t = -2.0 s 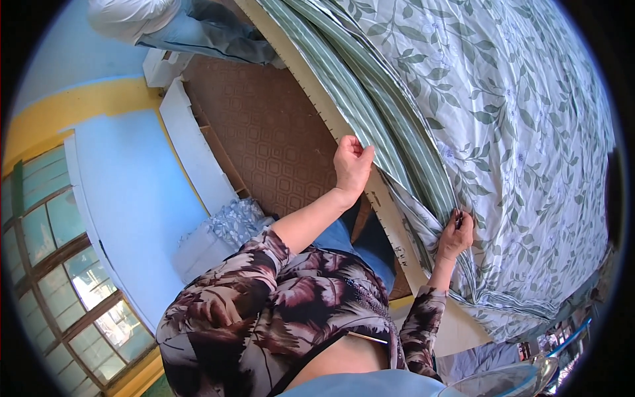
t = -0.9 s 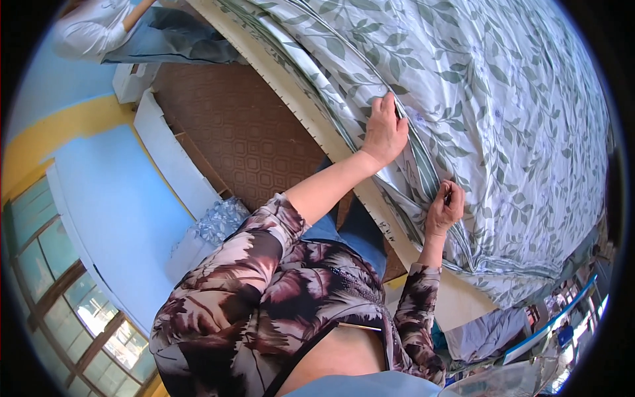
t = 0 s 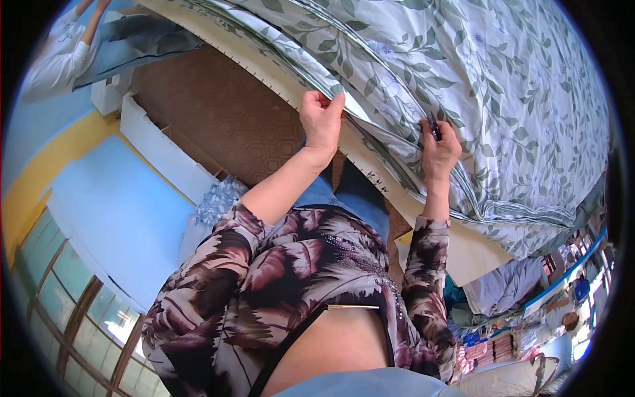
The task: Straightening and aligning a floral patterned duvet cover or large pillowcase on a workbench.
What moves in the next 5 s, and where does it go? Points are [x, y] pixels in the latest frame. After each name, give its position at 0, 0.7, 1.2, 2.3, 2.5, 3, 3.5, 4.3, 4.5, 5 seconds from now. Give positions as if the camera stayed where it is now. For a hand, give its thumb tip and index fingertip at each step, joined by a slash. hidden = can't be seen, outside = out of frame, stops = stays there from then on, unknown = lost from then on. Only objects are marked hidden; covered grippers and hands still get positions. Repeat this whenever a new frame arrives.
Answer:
leaf-patterned duvet cover: [456, 89] [445, 74] [437, 69] [424, 58] [418, 55] [417, 56] [416, 57] [430, 104] [431, 102] [430, 93]
small black thread snips: [435, 127] [436, 130] [437, 133] [304, 61] [290, 61] [284, 60] [318, 70] [417, 174] [447, 172] [453, 155]
left hand: [343, 95]/[330, 95] [288, 60]/[268, 59] [276, 55]/[275, 60] stops
right hand: [425, 120]/[434, 126] [424, 124]/[435, 127] [428, 124]/[436, 126] [306, 68]/[306, 50] [295, 70]/[294, 53] [289, 70]/[289, 54] [318, 78]/[317, 62] [415, 173]/[423, 166] [435, 170]/[446, 168] [445, 148]/[453, 152]

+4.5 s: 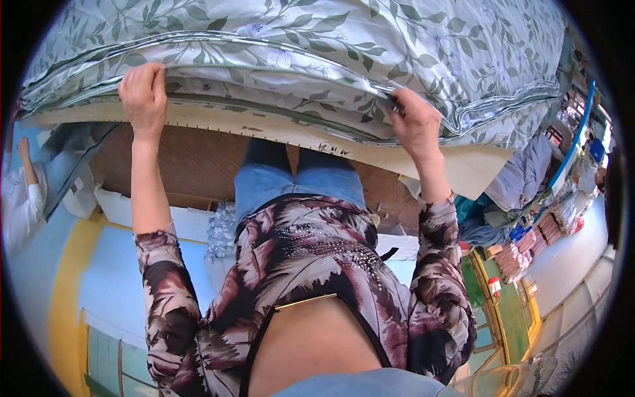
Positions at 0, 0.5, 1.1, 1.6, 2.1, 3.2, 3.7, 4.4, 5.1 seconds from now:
leaf-patterned duvet cover: [327, 50] [329, 39] [300, 0] [322, 3] [339, 12] [251, 17] [231, 13] [227, 12] [201, 18]
small black thread snips: [395, 105] [395, 84] [402, 82] [408, 80] [405, 78] [263, 110] [185, 86] [187, 86] [147, 91]
left hand: [162, 70]/[162, 66] [183, 35]/[179, 33] [224, 56]/[198, 44] [274, 86]/[231, 74] [201, 95]/[186, 104] [147, 135]/[138, 135] [144, 89]/[143, 91] [144, 93]/[146, 95] [122, 136]/[117, 140]
right hand: [381, 109]/[392, 101] [383, 81]/[393, 80] [393, 77]/[399, 78] [394, 75]/[401, 76] [395, 73]/[402, 74] [261, 110]/[249, 99] [191, 85]/[175, 78] [195, 87]/[178, 80] [147, 100]/[140, 86]

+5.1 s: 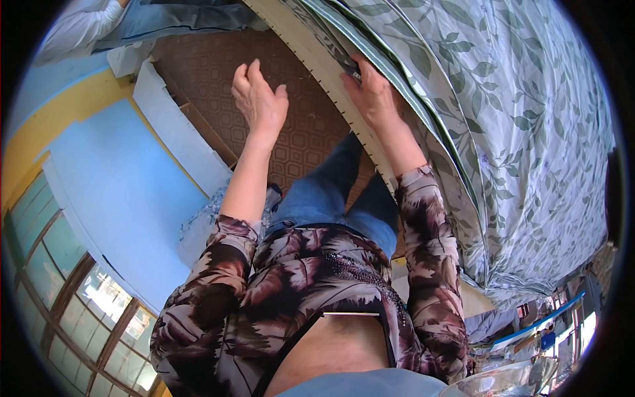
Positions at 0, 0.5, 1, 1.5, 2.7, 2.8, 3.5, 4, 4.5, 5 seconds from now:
leaf-patterned duvet cover: [486, 124] [485, 115] [485, 111] [488, 115] [491, 105] [492, 105] [498, 103] [498, 100] [499, 94] [495, 76]
small black thread snips: [352, 69] [354, 66] [348, 64] [354, 65] [367, 57] [368, 57] [373, 53] [369, 57] [370, 56] [376, 56]
left hand: [274, 69]/[264, 65] [330, 54]/[332, 52] [327, 46]/[330, 45] [336, 49]/[339, 49] [345, 45]/[345, 50] [344, 45]/[345, 51] [339, 32]/[344, 27] [339, 31]/[350, 35] [336, 30]/[348, 35] [343, 32]/[358, 30]
right hand: [342, 75]/[351, 57] [354, 70]/[355, 55] [346, 71]/[348, 56] [352, 70]/[353, 56] [359, 60]/[364, 52] [358, 60]/[363, 52] [366, 57]/[369, 50] [359, 56]/[367, 39] [361, 56]/[365, 42] [365, 55]/[371, 41]

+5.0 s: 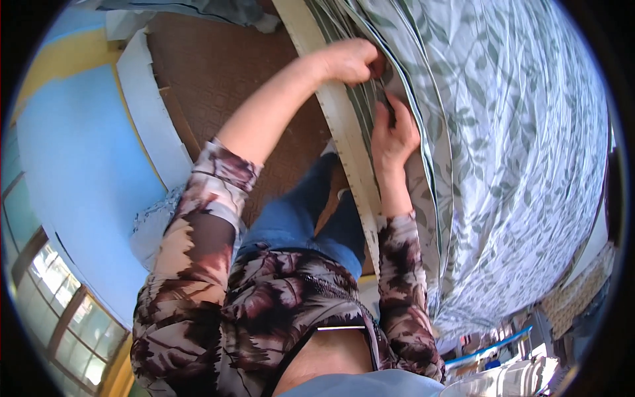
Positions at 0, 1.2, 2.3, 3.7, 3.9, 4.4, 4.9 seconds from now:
leaf-patterned duvet cover: [486, 154] [488, 116] [479, 74] [469, 58] stops
small black thread snips: [388, 109] [395, 135] [344, 14] [339, 15] [336, 13] stops
left hand: [362, 74]/[376, 75] [314, 7]/[316, 8] [328, 12]/[323, 3] [320, 7]/[325, 7] stops
right hand: [377, 105]/[388, 94] [389, 127]/[394, 128] [329, 13]/[339, 6] [334, 16]/[339, 5] [332, 18]/[337, 4] stops

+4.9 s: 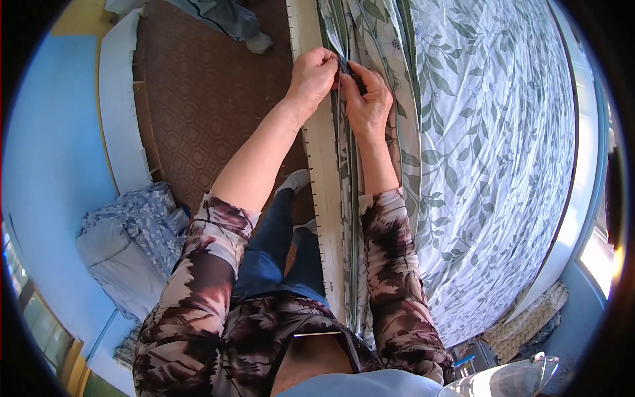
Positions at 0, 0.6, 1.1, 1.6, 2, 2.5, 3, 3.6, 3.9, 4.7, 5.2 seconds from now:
leaf-patterned duvet cover: [461, 154] [463, 153] [469, 156] [468, 155] [470, 154] [470, 156] [470, 158] [470, 159] [470, 159] [470, 157] [456, 248]
small black thread snips: [349, 71] [357, 74] [369, 78] [375, 73] [381, 78] [383, 79] [377, 74] [377, 76] [373, 75] [385, 81] [367, 197]
left hand: [338, 57]/[342, 64] [338, 57]/[340, 62] [361, 46]/[360, 46] [361, 52]/[357, 52] [361, 51]/[358, 47] [369, 55]/[362, 51] [366, 53]/[359, 49] [367, 58]/[361, 52] [365, 56]/[359, 52] [224, 88]/[222, 78] [304, 219]/[311, 194]
right hand: [346, 76]/[352, 63] [355, 80]/[355, 71] [359, 85]/[369, 70] [373, 82]/[381, 69] [375, 81]/[385, 70] [378, 81]/[390, 70] [373, 80]/[385, 68] [374, 83]/[385, 71] [372, 83]/[380, 71] [376, 80]/[391, 68] [357, 199]/[376, 186]

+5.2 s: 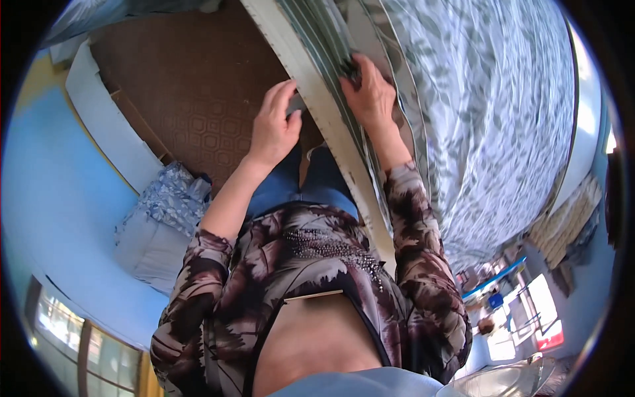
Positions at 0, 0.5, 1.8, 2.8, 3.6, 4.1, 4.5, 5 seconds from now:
leaf-patterned duvet cover: [471, 109] [448, 176] [448, 167] [448, 166] [451, 162] [451, 162] [427, 207] [427, 209]
small black thread snips: [351, 71] [405, 200] [407, 209] [347, 132] [342, 124] [343, 184] [381, 242] [409, 251]
left hand: [296, 112]/[290, 82] [358, 143]/[350, 130] [349, 96]/[347, 98] [331, 111]/[327, 115] [329, 112]/[327, 114] [253, 111]/[251, 102] [352, 163]/[372, 154] [377, 163]/[390, 164]
right hand: [343, 78]/[356, 57] [401, 202]/[411, 199] [405, 207]/[411, 206] [348, 129]/[342, 134] [344, 119]/[340, 121] [345, 191]/[351, 180] [378, 236]/[389, 231] [407, 249]/[416, 246]

